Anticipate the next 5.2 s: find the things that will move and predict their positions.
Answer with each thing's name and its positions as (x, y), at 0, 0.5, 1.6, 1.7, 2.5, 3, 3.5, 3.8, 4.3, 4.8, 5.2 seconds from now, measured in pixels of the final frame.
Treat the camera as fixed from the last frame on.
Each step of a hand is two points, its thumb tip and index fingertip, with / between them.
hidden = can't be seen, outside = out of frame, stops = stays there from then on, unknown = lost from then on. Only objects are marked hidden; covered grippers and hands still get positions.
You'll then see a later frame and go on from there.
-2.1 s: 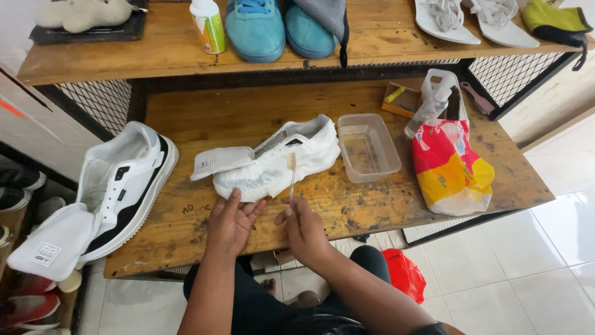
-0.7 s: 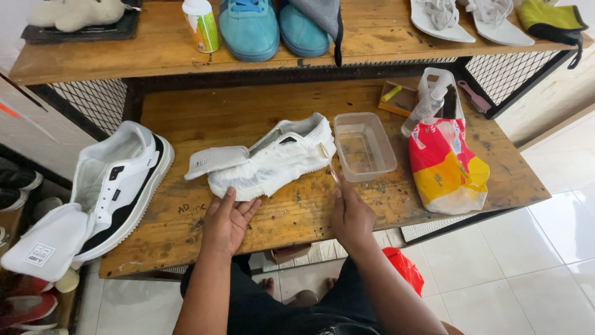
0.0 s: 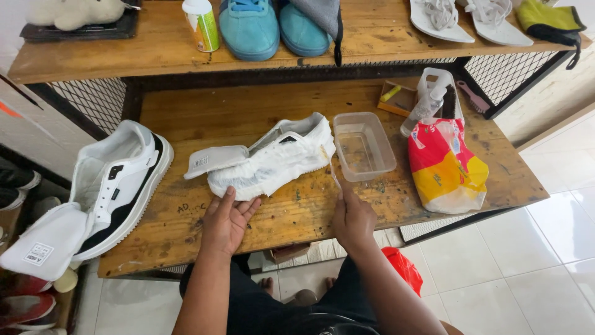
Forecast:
clear-handled toothbrush: (333, 171) (321, 179) (309, 183) (308, 181) (298, 188) (290, 195) (288, 197) (290, 199) (327, 194) (368, 178) (382, 171)
left hand: (230, 186)/(234, 177) (230, 185)/(234, 176) (229, 184)/(235, 181) (229, 185)/(235, 180) (229, 185)/(234, 178) (227, 184)/(234, 179) (227, 184)/(234, 180) (227, 183)/(233, 181) (239, 188)/(233, 179) (234, 187)/(200, 178) (223, 180)/(219, 172)
right hand: (339, 195)/(338, 178) (335, 201)/(331, 184) (326, 199)/(322, 186) (327, 198)/(321, 184) (318, 205)/(313, 192) (312, 208)/(306, 195) (308, 208)/(303, 198) (310, 208)/(304, 199) (341, 207)/(342, 195) (379, 194)/(379, 185) (392, 187)/(392, 178)

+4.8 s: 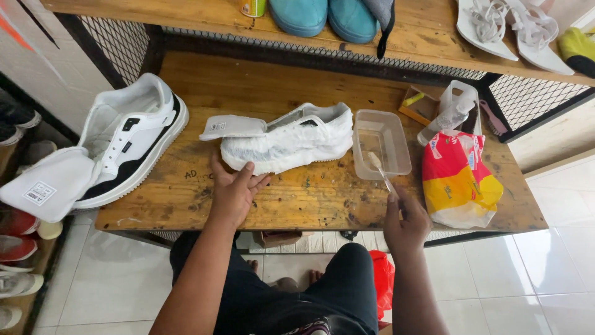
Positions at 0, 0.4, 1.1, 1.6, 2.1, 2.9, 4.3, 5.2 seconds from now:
white sneaker wrapped in tissue: (287, 140) (288, 139) (294, 146) (292, 145) (293, 145) (290, 135) (287, 120) (291, 118)
clear-handled toothbrush: (385, 179) (401, 174) (406, 172) (406, 169) (411, 164) (400, 161) (328, 152) (341, 147)
left hand: (251, 163)/(216, 148) (241, 153)/(236, 145) (248, 160)/(240, 146) (243, 163)/(238, 146) (243, 162)/(239, 147) (236, 149)/(231, 136) (236, 119)/(234, 123) (238, 118)/(235, 125)
right hand: (394, 196)/(395, 187) (409, 191)/(410, 183) (414, 189)/(415, 182) (413, 186)/(414, 179) (416, 181)/(418, 176) (411, 171)/(416, 173) (335, 171)/(338, 169) (343, 170)/(344, 167)

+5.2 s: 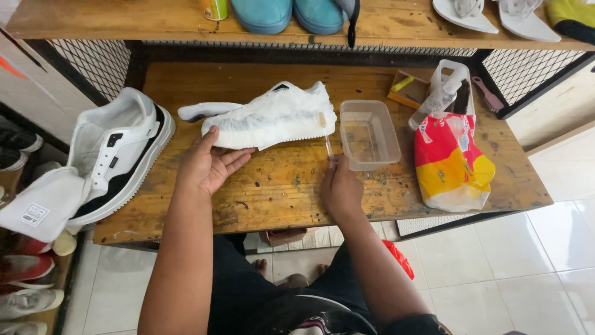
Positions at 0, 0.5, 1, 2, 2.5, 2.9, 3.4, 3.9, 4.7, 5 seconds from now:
clear-handled toothbrush: (327, 143) (329, 144) (334, 142) (322, 149) (326, 149) (318, 149) (304, 151) (298, 153) (304, 153) (305, 154)
right hand: (331, 166)/(332, 163) (329, 166)/(331, 165) (330, 162)/(327, 161) (325, 174)/(327, 171) (326, 173)/(330, 171) (322, 171)/(327, 171) (313, 172)/(316, 170) (311, 171)/(314, 170) (318, 172)/(318, 168) (319, 171)/(320, 168)

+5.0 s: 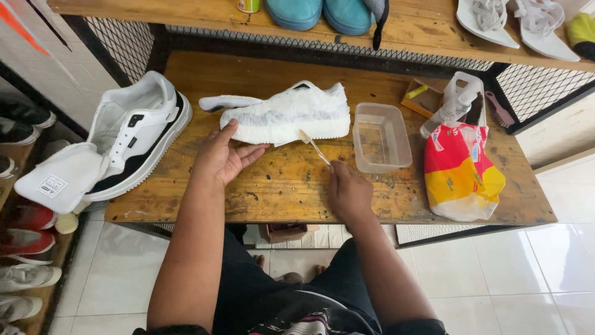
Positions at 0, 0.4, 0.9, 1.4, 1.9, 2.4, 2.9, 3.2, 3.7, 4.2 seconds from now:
clear-handled toothbrush: (318, 152) (391, 142) (398, 156) (325, 148) (325, 148) (302, 151) (305, 150) (311, 151) (303, 146) (297, 149)
right hand: (331, 170)/(331, 167) (395, 164)/(399, 158) (411, 165)/(412, 165) (340, 169)/(341, 160) (334, 167)/(337, 164) (315, 173)/(318, 169) (318, 169)/(318, 168) (325, 169)/(323, 169) (318, 167)/(317, 164) (313, 167)/(311, 162)

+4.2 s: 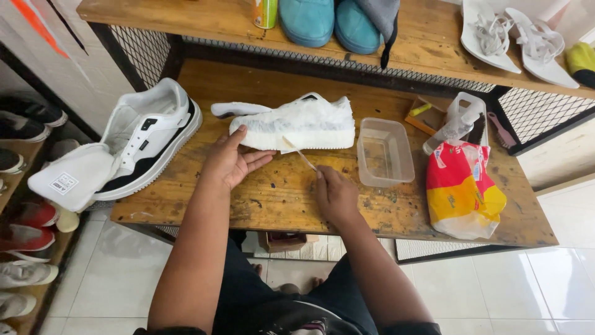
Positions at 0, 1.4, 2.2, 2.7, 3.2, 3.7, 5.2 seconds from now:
clear-handled toothbrush: (303, 157) (311, 167) (332, 145) (329, 146) (331, 147) (339, 143) (331, 146)
left hand: (245, 124)/(244, 129) (245, 125)/(243, 131) (245, 127)/(242, 131) (244, 125)/(241, 132) (245, 125)/(242, 130) (245, 128)/(242, 131) (243, 143)/(239, 134)
right hand: (318, 176)/(316, 170) (327, 176)/(329, 174) (336, 165)/(335, 166) stops

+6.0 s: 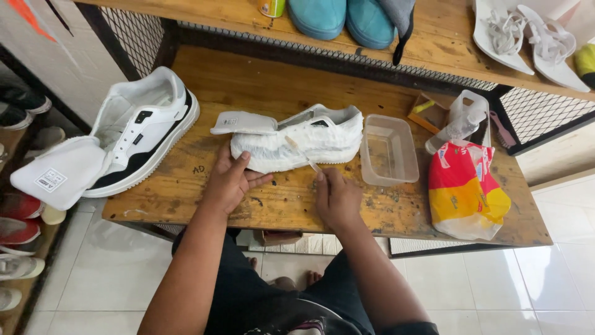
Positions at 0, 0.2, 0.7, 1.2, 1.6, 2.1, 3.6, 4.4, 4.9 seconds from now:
clear-handled toothbrush: (307, 158) (305, 159) (307, 162) (308, 163) (345, 158) (355, 156) (328, 161) (326, 153) (397, 139)
left hand: (247, 152)/(241, 137) (248, 153)/(242, 138) (249, 155)/(242, 138) (250, 156)/(244, 140) (248, 155)/(244, 141) (247, 155)/(242, 139) (252, 160)/(243, 138) (253, 164)/(242, 136) (253, 167)/(243, 138)
right hand: (321, 176)/(321, 177) (317, 176)/(318, 175) (317, 178)/(317, 177) (318, 179)/(319, 178) (349, 183)/(343, 180) (357, 177)/(346, 176) (340, 180)/(333, 178) (345, 164)/(350, 167) (411, 161)/(414, 158)

